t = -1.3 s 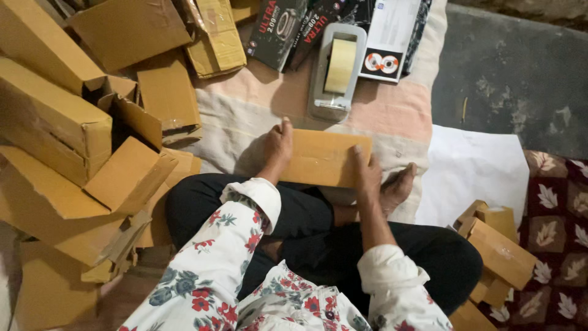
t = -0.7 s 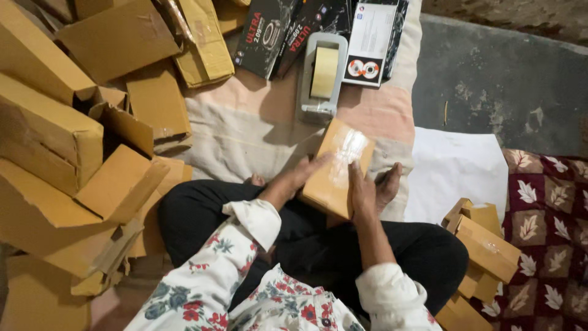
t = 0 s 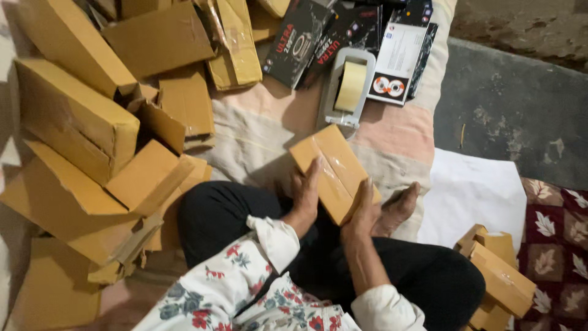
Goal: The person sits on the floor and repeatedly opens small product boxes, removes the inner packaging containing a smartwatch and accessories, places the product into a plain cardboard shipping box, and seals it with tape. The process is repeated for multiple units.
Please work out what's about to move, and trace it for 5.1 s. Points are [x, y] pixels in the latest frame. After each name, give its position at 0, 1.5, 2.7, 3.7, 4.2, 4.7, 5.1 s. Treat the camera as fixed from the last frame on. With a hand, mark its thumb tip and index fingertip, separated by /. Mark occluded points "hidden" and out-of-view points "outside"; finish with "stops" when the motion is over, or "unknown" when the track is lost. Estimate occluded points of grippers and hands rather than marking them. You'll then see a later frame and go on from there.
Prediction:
small brown cardboard shipping box: [334, 174] [334, 158] [441, 177] [490, 317] hidden hidden hidden
white box tray with smartwatch and orange strap: [397, 63] [397, 63] [397, 63] [397, 63] [397, 63] [418, 70] [335, 144]
left hand: [317, 160]/[311, 161] [289, 132]/[289, 135] [320, 145]/[319, 138] [318, 157]/[314, 155] [317, 152]/[316, 151] [320, 141]/[322, 147] [326, 157]/[316, 163]
right hand: [370, 181]/[371, 182] [293, 169]/[305, 141] [463, 206]/[450, 195] [471, 289]/[464, 284] [411, 118]/[408, 126] [424, 113]/[421, 116] [349, 186]/[344, 184]

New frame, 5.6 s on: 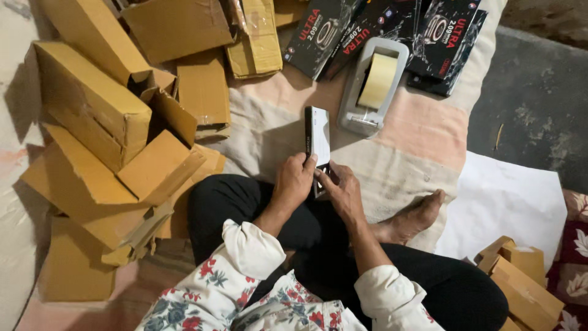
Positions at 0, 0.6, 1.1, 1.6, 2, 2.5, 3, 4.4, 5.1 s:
black ULTRA smartwatch box lid: [309, 147] [325, 153] [318, 152] [286, 125] [290, 140] stops
white box tray with smartwatch and orange strap: [320, 147] [341, 154] [331, 157] [361, 149] [358, 177] [354, 155] [351, 156] [346, 156] [355, 153]
left hand: [315, 157]/[308, 168] [337, 166]/[321, 160] [328, 162]/[328, 152] [303, 146]/[261, 117] [331, 144]/[336, 147] [307, 134]/[315, 136] [303, 134]/[312, 130] [297, 134]/[314, 142] [306, 133]/[320, 143]
right hand: [318, 175]/[329, 164] [350, 175]/[337, 171] [353, 171]/[340, 170] [369, 170]/[365, 159] [391, 171]/[388, 156] [399, 171]/[395, 158] [395, 167]/[392, 156] [315, 204]/[329, 173] [333, 185]/[365, 151]

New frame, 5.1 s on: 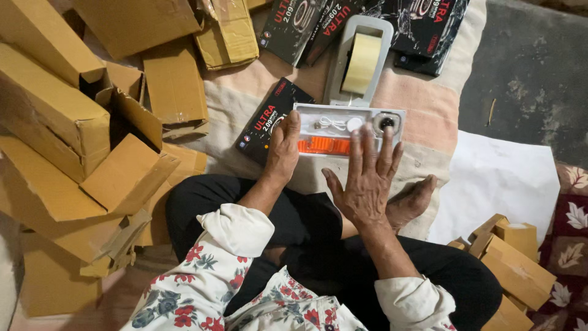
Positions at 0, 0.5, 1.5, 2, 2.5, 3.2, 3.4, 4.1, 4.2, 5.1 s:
black ULTRA smartwatch box lid: [274, 120] [274, 120] [274, 120] [274, 120] [279, 115] [276, 115] [292, 122] [293, 85] [290, 77] [279, 97]
white box tray with smartwatch and orange strap: [347, 132] [346, 134] [399, 158] [390, 158] [384, 164] [382, 166] [383, 164] [346, 141] [356, 132] [360, 143]
left hand: [293, 112]/[310, 123] [294, 115]/[311, 125] [344, 158]/[360, 172] [317, 136]/[330, 151] [308, 145]/[272, 96] [294, 112]/[251, 105] [308, 118]/[281, 114] [291, 97]/[294, 110] [290, 94]/[295, 103] [289, 97]/[274, 99]
right hand: [324, 168]/[357, 130] [345, 164]/[375, 132] [401, 177]/[398, 136] [387, 164]/[367, 153] [421, 157]/[368, 140] [407, 160]/[377, 140] [400, 163]/[382, 146] [341, 151]/[349, 132] [351, 143]/[358, 127] [354, 149]/[358, 142]

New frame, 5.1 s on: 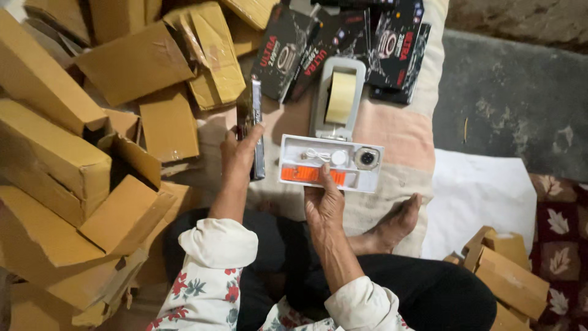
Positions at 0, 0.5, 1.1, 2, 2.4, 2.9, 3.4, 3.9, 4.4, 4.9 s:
black ULTRA smartwatch box lid: [252, 127] [252, 125] [316, 148] [329, 155] [332, 183] [330, 188] [276, 135] [267, 134] [267, 138] [271, 144]
white box tray with smartwatch and orange strap: [332, 164] [339, 171] [323, 179] hidden hidden hidden hidden hidden hidden hidden
left hand: [262, 127]/[250, 129] [259, 122]/[251, 120] [313, 181]/[301, 127] [321, 200]/[317, 136] [312, 209]/[345, 176] [333, 170]/[313, 168] [267, 134]/[254, 132] [286, 143]/[275, 137] [277, 137]/[268, 134] [269, 132]/[264, 133]
right hand: [327, 170]/[330, 163] [335, 172]/[336, 167] [313, 174]/[312, 163] [344, 165]/[321, 143] [357, 191]/[356, 185] [342, 197]/[345, 181] [283, 166]/[285, 162] [283, 165]/[287, 155] [320, 196]/[315, 191] [316, 188]/[311, 184]

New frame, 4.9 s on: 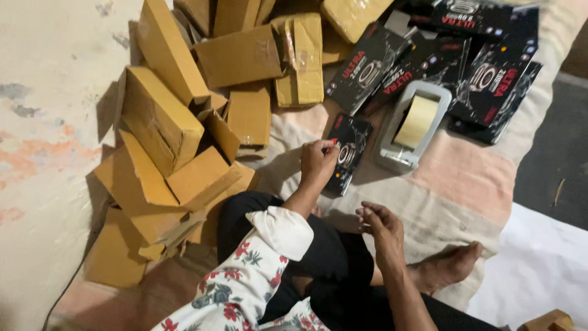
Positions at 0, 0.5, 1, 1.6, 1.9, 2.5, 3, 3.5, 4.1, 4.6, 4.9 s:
black ULTRA smartwatch box lid: [345, 154] [345, 154] [345, 154] [345, 154] [345, 154] [345, 154] [345, 154] [345, 154] [349, 147] [401, 218] [488, 189]
small brown cardboard shipping box with open end flap: [249, 118] [251, 108] [262, 119] [368, 209] [375, 230] [364, 213] [291, 151] [304, 155] [307, 156] [323, 164] [361, 200]
left hand: [336, 147]/[331, 147] [283, 128]/[256, 121] [282, 120]/[278, 127] [337, 193]/[358, 230] [383, 233]/[387, 214] [365, 200]/[375, 181] [292, 134]/[282, 106] [306, 144]/[302, 112] [285, 127]/[300, 115] [300, 126]/[319, 121] [353, 156]/[368, 155]
right hand: [369, 211]/[363, 205] [368, 215]/[364, 210] [347, 221]/[353, 203] [394, 235]/[397, 221] [407, 220]/[394, 209] [390, 201]/[392, 198] [330, 180]/[357, 177] [337, 149]/[335, 150] [339, 167]/[357, 174] [404, 234]/[410, 222] [440, 197]/[464, 186]

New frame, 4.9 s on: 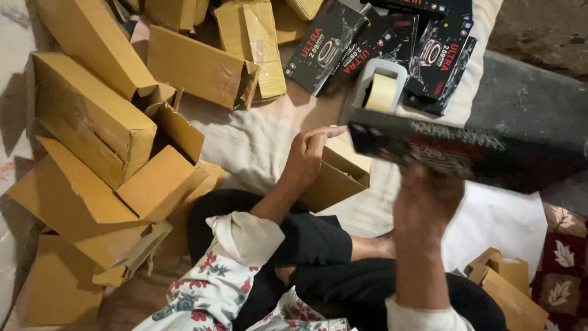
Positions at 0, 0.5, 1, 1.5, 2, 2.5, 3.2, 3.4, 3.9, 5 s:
black ULTRA smartwatch box lid: [459, 152] [371, 149] [337, 153] [348, 160] [338, 149] hidden hidden hidden hidden hidden
small brown cardboard shipping box with open end flap: [334, 175] [327, 180] [331, 172] [332, 174] [325, 171] [317, 179] [340, 191] [334, 183] [339, 188] [328, 179]
left hand: [322, 130]/[337, 128] [328, 134]/[337, 139] [327, 129]/[341, 138] [336, 143]/[347, 140] [319, 135]/[335, 120] [340, 158]/[350, 138] [362, 178]/[366, 161] [355, 168]/[357, 150] [351, 175]/[352, 158] [352, 154]/[343, 141]
right hand: [415, 164]/[436, 151] [356, 176]/[364, 160] [340, 168]/[342, 154] [344, 177]/[367, 160] [376, 156]/[360, 139] [342, 163]/[348, 151] [370, 130]/[371, 136] [368, 124]/[369, 130] [370, 115]/[374, 123] [368, 141]/[369, 152]

